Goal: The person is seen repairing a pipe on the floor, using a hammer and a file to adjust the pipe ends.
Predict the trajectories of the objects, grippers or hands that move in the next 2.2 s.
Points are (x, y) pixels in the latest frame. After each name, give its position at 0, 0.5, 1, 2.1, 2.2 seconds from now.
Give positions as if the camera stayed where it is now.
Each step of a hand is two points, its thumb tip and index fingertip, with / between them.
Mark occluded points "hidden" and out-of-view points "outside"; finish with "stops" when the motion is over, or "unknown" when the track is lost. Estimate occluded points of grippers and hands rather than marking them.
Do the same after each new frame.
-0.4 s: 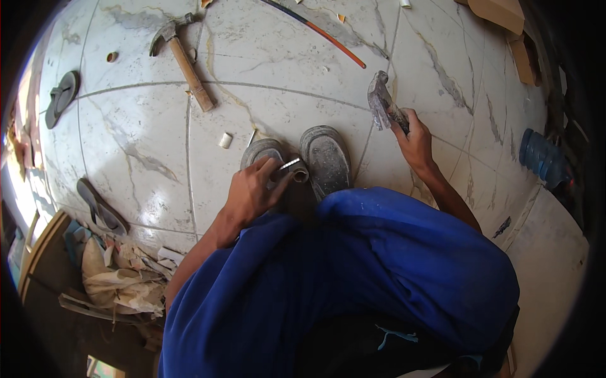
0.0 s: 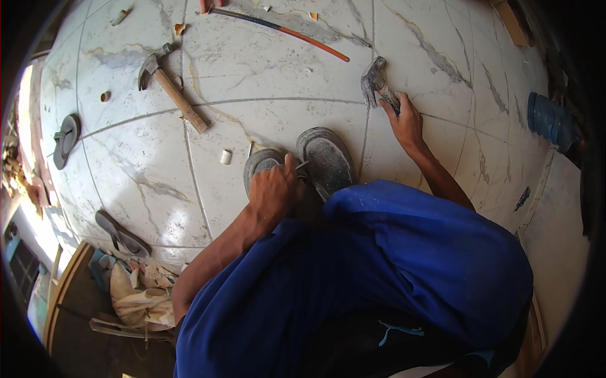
thin metal file: (301, 165) (310, 167) (301, 168) (189, 139) (183, 137)
left hand: (300, 179)/(289, 163) (293, 174)/(291, 173) (290, 179)/(282, 171) (210, 139)/(203, 144) (206, 139)/(198, 143)
right hand: (382, 100)/(394, 92) (377, 101)/(390, 92) (378, 100)/(390, 90) (350, 176)/(343, 134) (349, 175)/(342, 133)

